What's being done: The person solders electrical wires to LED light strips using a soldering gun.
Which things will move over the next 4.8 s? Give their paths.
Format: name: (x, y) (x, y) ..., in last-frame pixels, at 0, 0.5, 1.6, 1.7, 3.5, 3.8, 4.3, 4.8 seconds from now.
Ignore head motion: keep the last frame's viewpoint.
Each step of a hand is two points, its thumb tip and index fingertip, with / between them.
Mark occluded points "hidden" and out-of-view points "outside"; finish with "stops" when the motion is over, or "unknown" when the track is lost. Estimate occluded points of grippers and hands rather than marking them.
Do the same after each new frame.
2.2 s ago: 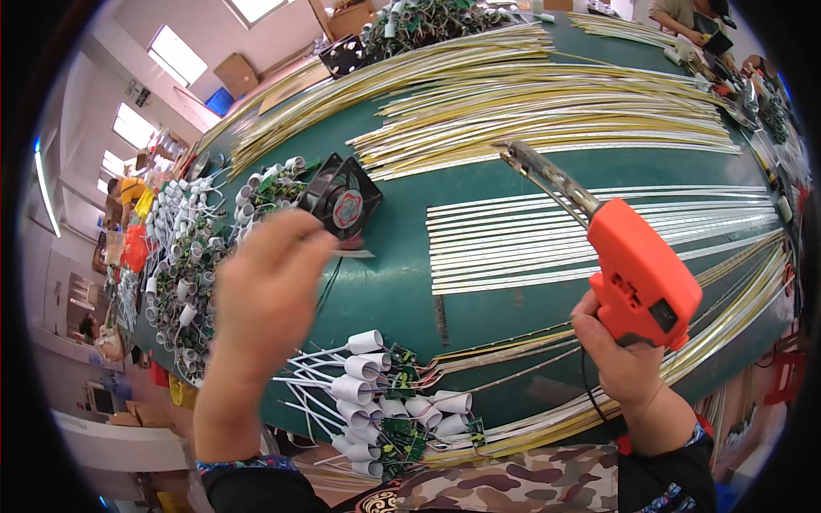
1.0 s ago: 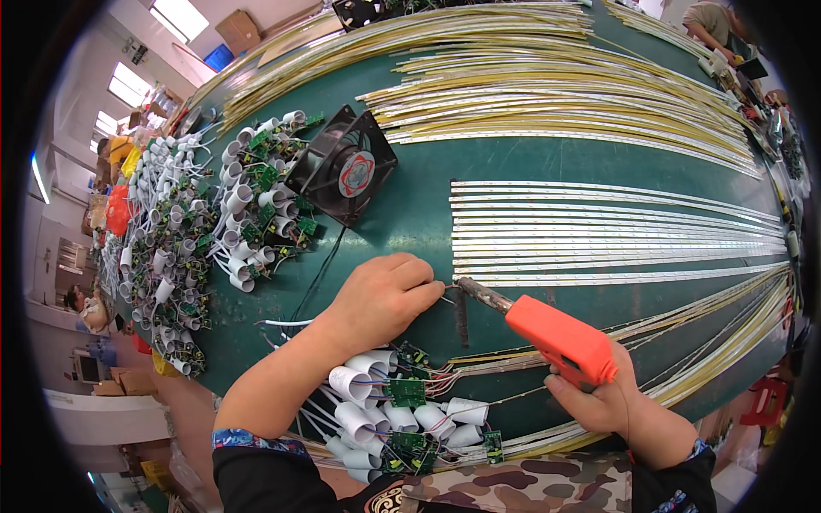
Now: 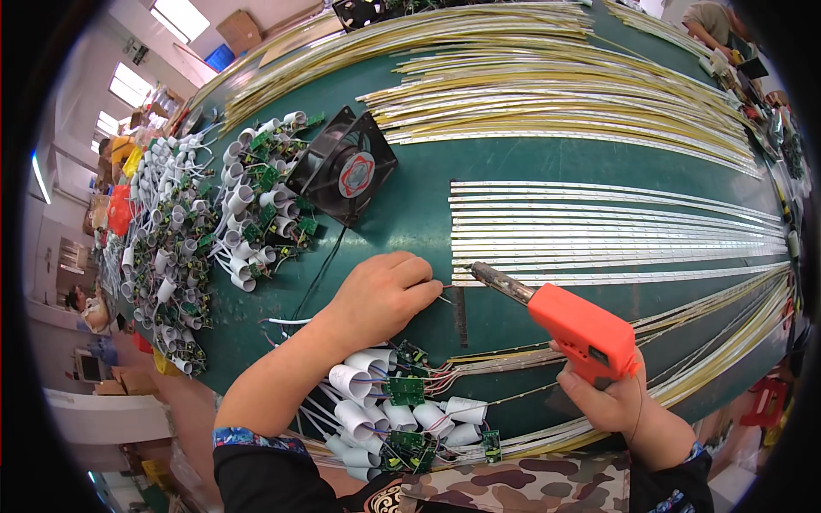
orange soldering gun: (577, 328) (576, 330) (558, 334) (562, 333) (585, 322) stops

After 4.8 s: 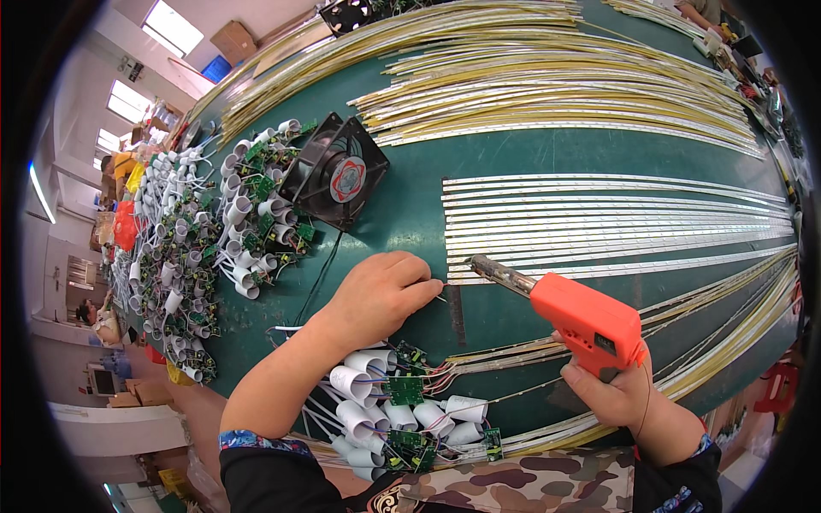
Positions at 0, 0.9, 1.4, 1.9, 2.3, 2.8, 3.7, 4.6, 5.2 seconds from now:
orange soldering gun: (584, 317) (575, 321) (559, 327) (557, 329) (558, 330) (555, 332) (589, 318) (580, 321) (562, 330)
left hand: (416, 297)/(438, 286) (430, 289)/(440, 282) stops
right hand: (565, 376)/(570, 332) (559, 378)/(563, 337) (549, 381)/(547, 343) (548, 382)/(547, 339) (549, 385)/(556, 329) (546, 384)/(550, 334) (565, 373)/(572, 336) (560, 377)/(565, 339) (550, 385)/(556, 332)

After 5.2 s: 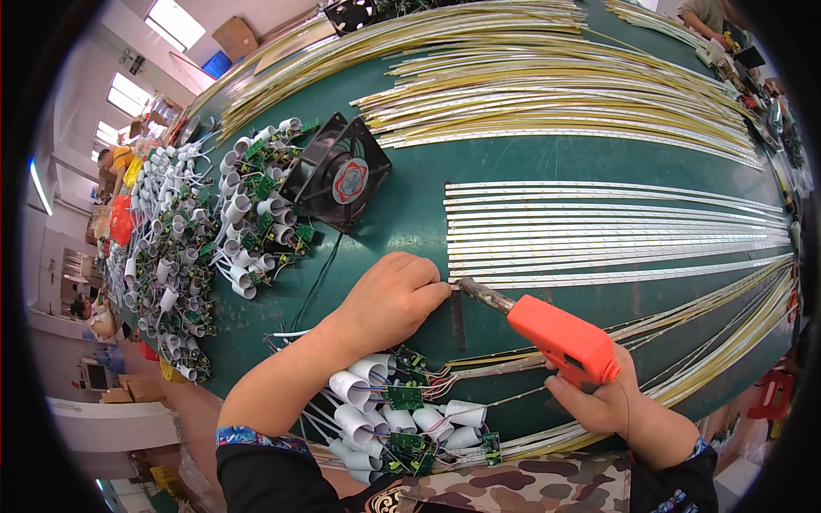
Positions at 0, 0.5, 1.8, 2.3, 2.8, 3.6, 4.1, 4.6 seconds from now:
orange soldering gun: (561, 336) (556, 342) (590, 326) (611, 318) (628, 328) (435, 341) (463, 342) (580, 308)
white end cap with wired circuit board: hidden hidden hidden (389, 293) (397, 367) (380, 353) (372, 346) (372, 346)
long white LED strip: (626, 278) (626, 278) (626, 278) (633, 275) (667, 274) (658, 256) (626, 256) hidden
left hand: (431, 299)/(446, 290) (431, 300)/(444, 290) (428, 297)/(443, 290) (384, 308)/(395, 289) (438, 448)/(449, 401) (398, 439)/(447, 385) (417, 439)/(425, 401) (474, 440)/(491, 391)
right hand: (548, 390)/(555, 338) (547, 392)/(552, 340) (568, 381)/(574, 342) (589, 376)/(594, 323) (592, 416)/(601, 316) (704, 330)/(709, 327) (746, 268)/(746, 256) (703, 254)/(700, 240)

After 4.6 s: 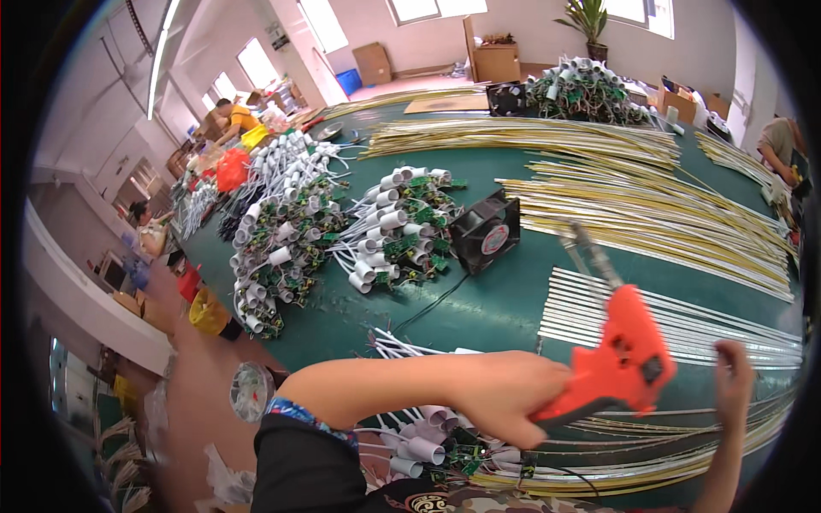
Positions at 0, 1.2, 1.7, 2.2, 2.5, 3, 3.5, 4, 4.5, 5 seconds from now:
orange soldering gun: (629, 353) (675, 353) (587, 399) (669, 318) (684, 318) (666, 364) (646, 369) (614, 382) (608, 383) (622, 382)
white end cap with wired circuit board: hidden (467, 319) (589, 356) (579, 345) (544, 358) (492, 325) (504, 324) hidden hidden hidden
left hand: (535, 435)/(556, 404) (466, 275)/(491, 269) (608, 328)/(602, 351) (587, 366)/(591, 346) (570, 331)/(575, 321) (500, 334)/(496, 332) (523, 336)/(515, 339) stops
right hand: (720, 361)/(719, 350) (619, 397)/(629, 367) (588, 380)/(619, 339) (614, 346)/(624, 324) (639, 339)/(649, 326) (627, 402)/(641, 355) (615, 407)/(623, 365) (592, 415)/(597, 391) (588, 417)/(593, 388) (599, 416)/(604, 391)

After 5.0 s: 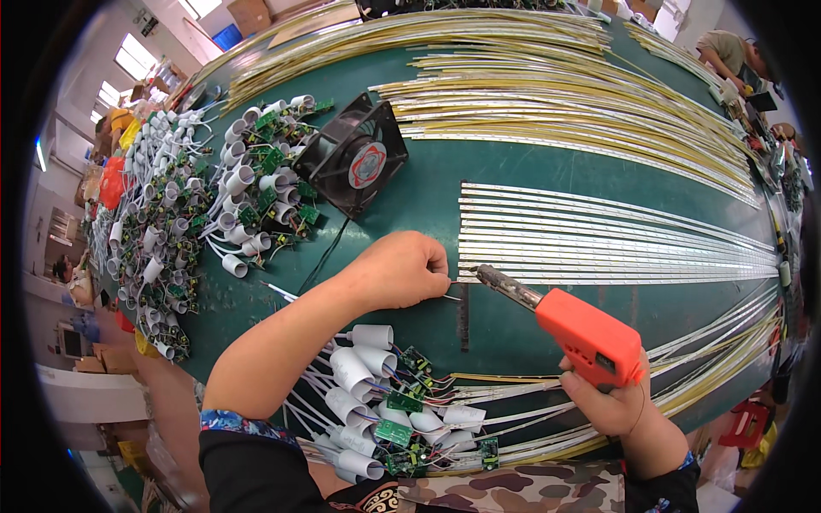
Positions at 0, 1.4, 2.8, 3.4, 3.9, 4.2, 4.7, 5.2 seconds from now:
orange soldering gun: (589, 335) (597, 335) (586, 334) (585, 331) (583, 330) (581, 329) (571, 329) (564, 333)
left hand: (446, 283)/(433, 282) (444, 283)/(433, 282) (432, 288)/(442, 277) stops
right hand: (564, 382)/(566, 349) (571, 381)/(574, 344) (565, 386)/(571, 340) (566, 380)/(569, 338) (566, 381)/(568, 336) (564, 380)/(568, 336) (552, 378)/(558, 335) (550, 380)/(551, 340)

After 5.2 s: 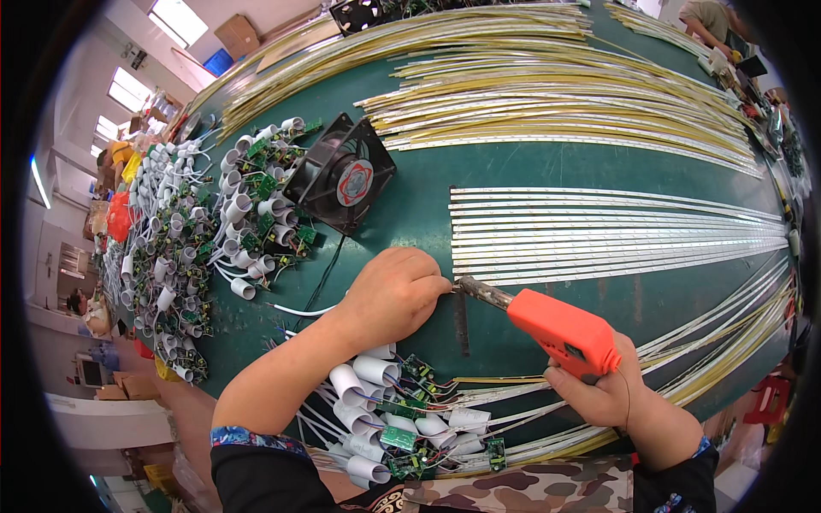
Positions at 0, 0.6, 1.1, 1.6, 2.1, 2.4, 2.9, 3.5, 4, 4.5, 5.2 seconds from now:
orange soldering gun: (562, 331) (582, 326) (579, 329) (577, 329) (564, 332) (561, 337) (576, 330) (609, 317) (603, 316) (629, 274) (598, 380)
white end cap with wired circuit board: (244, 289) (244, 289) (244, 289) (244, 289) (244, 289) (244, 289) (244, 289) (244, 289) (259, 269) (415, 367) (512, 396)
left hand: (431, 297)/(445, 288) (432, 297)/(444, 289) (432, 297)/(442, 291) (437, 296)/(445, 289) (438, 294)/(447, 287) (439, 294)/(444, 289) (441, 292)/(448, 286) (352, 288)/(352, 273) (269, 291)/(258, 276) (410, 302)/(434, 292) (567, 312)/(565, 315)
right hand: (551, 379)/(549, 339) (563, 377)/(567, 332) (562, 380)/(568, 326) (561, 380)/(565, 329) (551, 380)/(554, 328) (552, 382)/(554, 331) (558, 378)/(565, 327) (593, 367)/(596, 312) (587, 369)/(592, 306) (574, 336)/(613, 261) (580, 363)/(616, 336)

